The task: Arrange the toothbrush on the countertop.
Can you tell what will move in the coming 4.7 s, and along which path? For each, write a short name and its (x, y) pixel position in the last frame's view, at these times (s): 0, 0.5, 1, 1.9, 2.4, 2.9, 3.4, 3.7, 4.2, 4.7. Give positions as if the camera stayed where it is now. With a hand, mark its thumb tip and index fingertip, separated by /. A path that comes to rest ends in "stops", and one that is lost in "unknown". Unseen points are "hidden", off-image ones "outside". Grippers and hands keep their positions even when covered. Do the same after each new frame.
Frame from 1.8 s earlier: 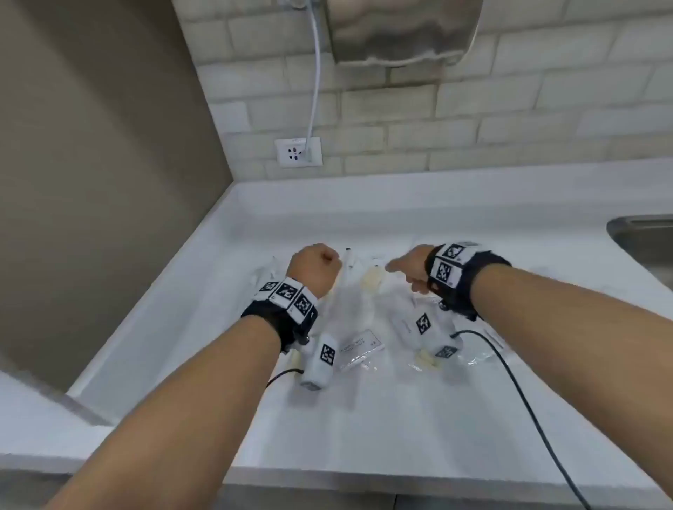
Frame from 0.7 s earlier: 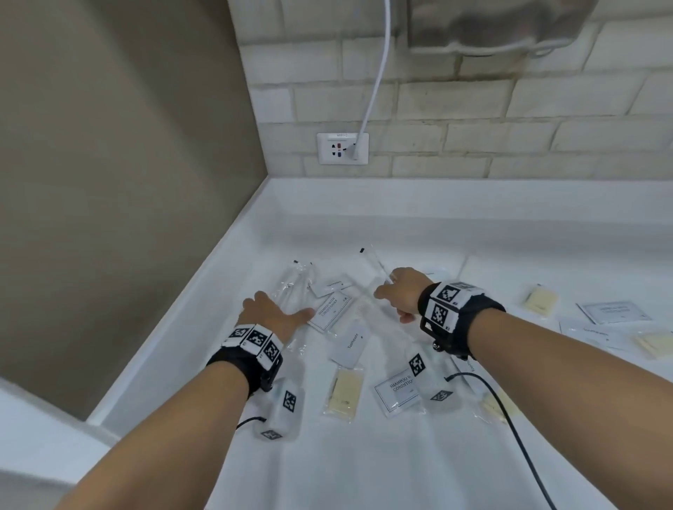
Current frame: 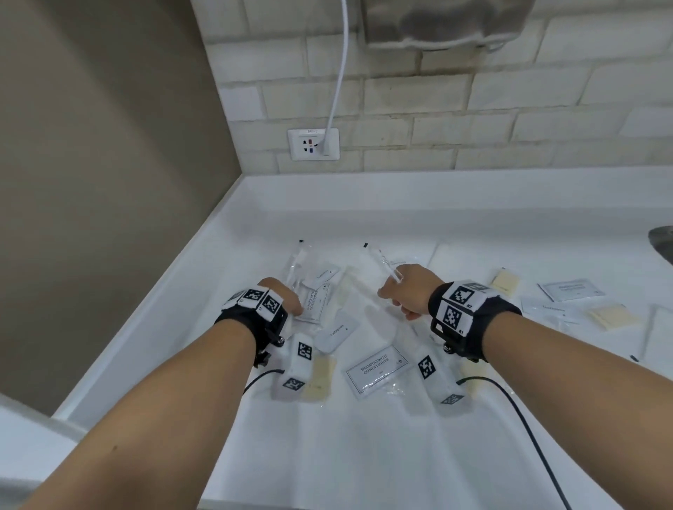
white toothbrush in clear wrapper: (293, 268) (396, 248) (495, 270) (442, 270) (346, 238) (295, 234) (271, 224) (285, 243) (299, 244) (311, 233)
white toothbrush in clear wrapper: (389, 269) (437, 262) (474, 271) (547, 287) (390, 218) hidden hidden hidden hidden hidden
white shampoo sachet: (313, 302) (313, 302) (313, 302) (313, 302) (320, 303) (330, 305) (343, 308) (367, 329) (378, 325) (378, 325)
white toothpaste sachet: (335, 332) hidden hidden hidden hidden hidden hidden (378, 353) hidden hidden
white toothpaste sachet: (326, 276) (326, 276) (326, 276) (326, 276) (331, 275) (336, 275) (341, 275) (365, 295) (377, 289) hidden
left hand: (302, 310)/(286, 304) (416, 267)/(405, 268) (523, 291)/(501, 286) (472, 286)/(458, 285) (387, 242)/(383, 236) (332, 251)/(314, 233) (307, 232)/(274, 222) (317, 250)/(284, 236) (331, 256)/(300, 239) (342, 248)/(325, 238)
right hand: (382, 291)/(388, 293) (433, 274)/(436, 278) (596, 350)/(627, 349) (541, 325)/(562, 320) (371, 223)/(378, 233) (301, 220)/(331, 220) (321, 311)/(328, 275) (354, 341)/(354, 298) (364, 296)/(376, 267) (331, 225)/(335, 230)

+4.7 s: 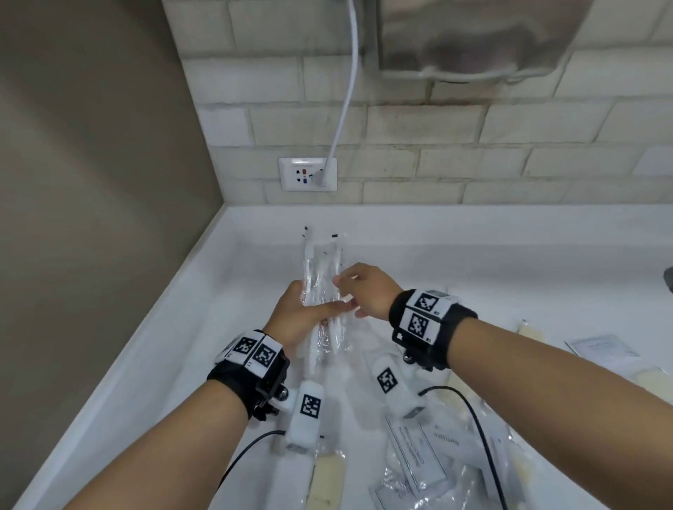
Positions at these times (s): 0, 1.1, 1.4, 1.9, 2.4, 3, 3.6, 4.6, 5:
white toothbrush in clear wrapper: (309, 286) (306, 283) (308, 286) (274, 285) (258, 276) (248, 271) stops
white toothbrush in clear wrapper: hidden hidden hidden (304, 286) (284, 272) (267, 269) (266, 264) (270, 260) (270, 260)
left hand: (348, 306)/(325, 289) (308, 265)/(304, 277) (299, 271)/(303, 285) (282, 268)/(262, 263) (257, 283)/(257, 262) (237, 280)/(244, 266) (239, 279)/(248, 264) (326, 283)/(318, 277) (319, 305)/(309, 293)
right hand: (334, 278)/(338, 280) (360, 266)/(358, 269) (345, 264)/(353, 250) (316, 288)/(312, 278) (281, 299)/(279, 278) (264, 300)/(268, 275) (263, 296)/(266, 271) (335, 306)/(332, 295) (329, 307)/(358, 299)

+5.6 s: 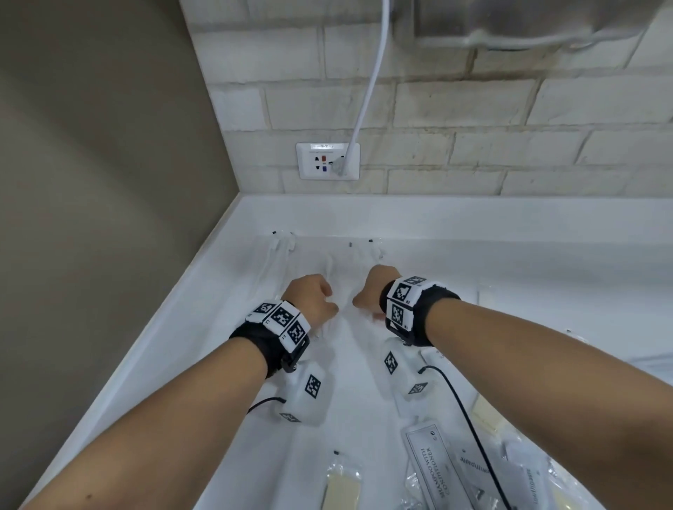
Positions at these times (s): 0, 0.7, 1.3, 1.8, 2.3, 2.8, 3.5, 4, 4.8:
white toothbrush in clear wrapper: (263, 267) (263, 267) (263, 267) (263, 267) (263, 267) (263, 267) (263, 267) (263, 267) (269, 252)
white toothbrush in clear wrapper: (283, 267) (283, 267) (283, 267) (283, 267) (283, 267) (283, 267) (283, 267) (283, 267) (289, 248)
white toothbrush in clear wrapper: (327, 289) (325, 288) (312, 258) (316, 257) stops
white toothbrush in clear wrapper: (353, 276) (347, 284) (338, 266) (341, 260) (345, 265) (345, 265) (345, 265) (345, 265) (346, 245)
white toothbrush in clear wrapper: (374, 263) (374, 263) (374, 263) (374, 263) (376, 261) (375, 264) (370, 266) (371, 264) (366, 245)
left hand: (333, 304)/(329, 294) (333, 293)/(331, 283) (308, 280)/(304, 285) (312, 278)/(313, 279) (332, 287)/(339, 270) (338, 295)/(343, 281) (343, 293)/(347, 279) (344, 293)/(348, 279) (294, 265)/(297, 252)
right hand: (364, 300)/(368, 302) (362, 306)/(365, 300) (331, 305)/(334, 275) (329, 296)/(338, 277) (392, 291)/(368, 268) (367, 300)/(358, 271) (373, 305)/(367, 286) (370, 299)/(364, 272) (333, 287)/(324, 260)

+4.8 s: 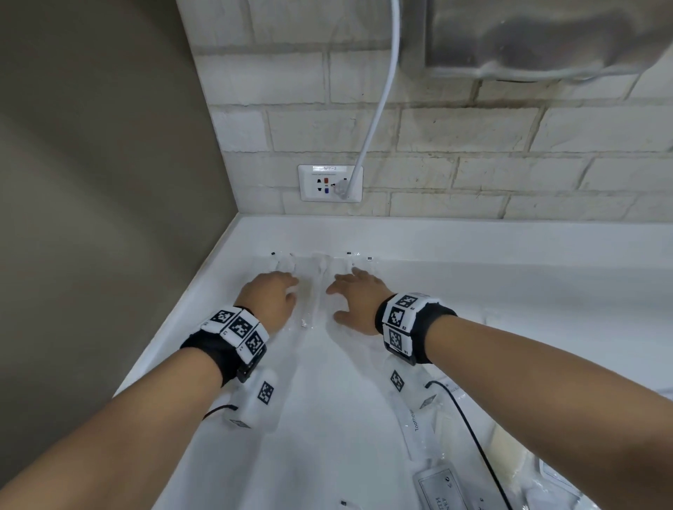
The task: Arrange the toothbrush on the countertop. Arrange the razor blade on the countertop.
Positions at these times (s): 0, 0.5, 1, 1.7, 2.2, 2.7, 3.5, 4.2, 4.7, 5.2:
white toothbrush in clear wrapper: (268, 276) (268, 281) (267, 280) (269, 279) (269, 280) (273, 289) (276, 270) (267, 286) stops
white toothbrush in clear wrapper: (290, 273) (292, 286) (293, 285) (293, 283) (290, 292) (290, 292) (293, 287) stops
white toothbrush in clear wrapper: (348, 269) (347, 276) (347, 276) (347, 276) (347, 268) (340, 280) (337, 292) stops
white toothbrush in clear wrapper: (369, 269) (369, 282) (369, 282) (369, 282) (369, 275) (367, 275) (370, 290) (358, 292) stops
left hand: (295, 291)/(297, 276) (285, 311)/(291, 294) (284, 311)/(290, 293) (286, 311)/(291, 294) (268, 293)/(269, 281) (263, 300)/(264, 283) (293, 285)/(296, 269) (333, 313)/(342, 301) (336, 310)/(339, 294) (428, 434)/(407, 377)
right hand: (336, 314)/(326, 285) (308, 329)/(303, 300) (313, 330)/(316, 304) (303, 329)/(309, 295) (315, 302)/(322, 279) (340, 313)/(340, 301) (362, 304)/(358, 268) (362, 318)/(360, 282) (372, 315)/(372, 280) outside/(447, 466)

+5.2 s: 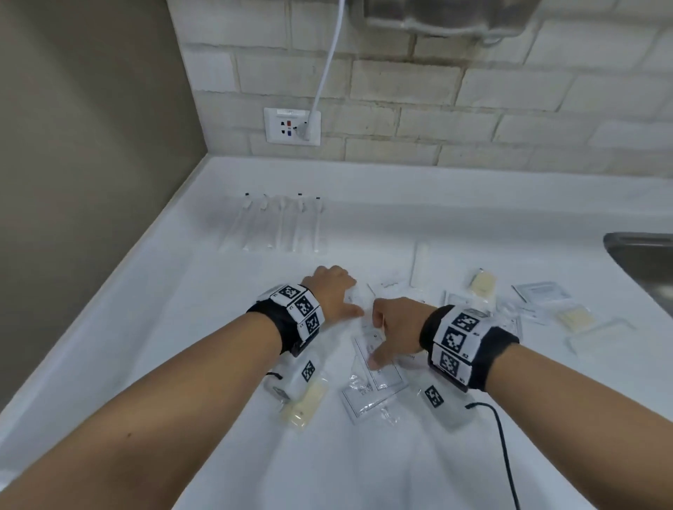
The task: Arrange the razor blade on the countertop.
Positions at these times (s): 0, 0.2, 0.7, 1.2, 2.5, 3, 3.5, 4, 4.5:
white shampoo sachet: (379, 358) (382, 358) (394, 300) (426, 312) (443, 313) (435, 295) (417, 294) (410, 309) (399, 309)
white shampoo sachet: (370, 395) (370, 395) (370, 395) (370, 367) hidden hidden hidden hidden hidden
white shampoo sachet: (542, 292) (542, 292) (542, 292) (542, 292) (542, 292) (540, 287) (540, 285) (503, 338) (484, 345)
white shampoo sachet: hidden (512, 339) (512, 339) (512, 339) (512, 339) (512, 339) (512, 339) (517, 359) (488, 352)
white toothpaste sachet: (353, 300) (337, 308) hidden hidden (320, 306) stops
left hand: (365, 311)/(353, 280) (346, 319)/(340, 287) (361, 320)/(356, 282) (393, 371)/(373, 338) (487, 291)/(465, 281) (468, 271)/(451, 262) (455, 272)/(436, 263) (450, 287)/(433, 278) (438, 287)/(419, 278)
right hand: (369, 367)/(376, 327) (374, 372)/(378, 328) (398, 309)/(410, 293) (446, 321)/(443, 294) (475, 313)/(485, 296) (543, 294)/(538, 284) (531, 294)/(543, 281) (530, 367)/(494, 322) (493, 357)/(497, 321)

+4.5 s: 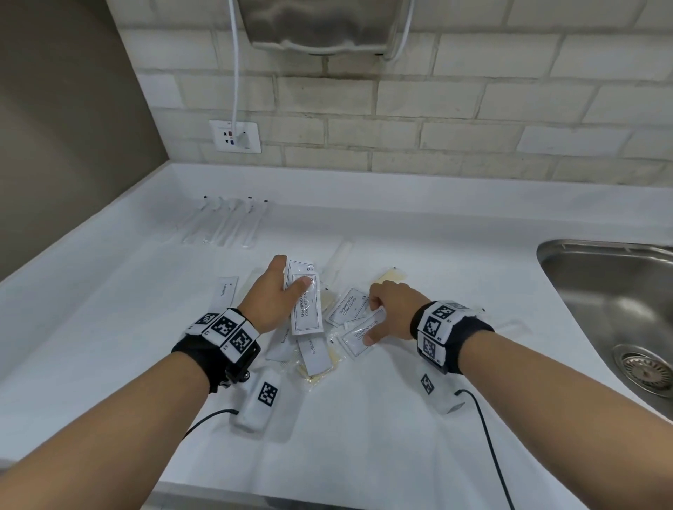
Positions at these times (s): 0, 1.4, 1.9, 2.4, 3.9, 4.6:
white shampoo sachet: (305, 300) (286, 297) (288, 295) (288, 290) (247, 238) (251, 235)
white shampoo sachet: (360, 332) (343, 311) (343, 311) (340, 310) hidden hidden
white shampoo sachet: (360, 339) (364, 330) (346, 322) (344, 322) hidden hidden
left hand: (307, 274)/(299, 267) (289, 272)/(285, 265) (292, 271)/(286, 265) (293, 267)/(287, 259) (243, 251)/(246, 241) (249, 239)/(249, 194)
right hand: (363, 343)/(374, 310) (343, 315)/(356, 313) (355, 324)/(344, 293) (353, 323)/(347, 293) (251, 253)/(257, 243) (259, 240)/(250, 205)

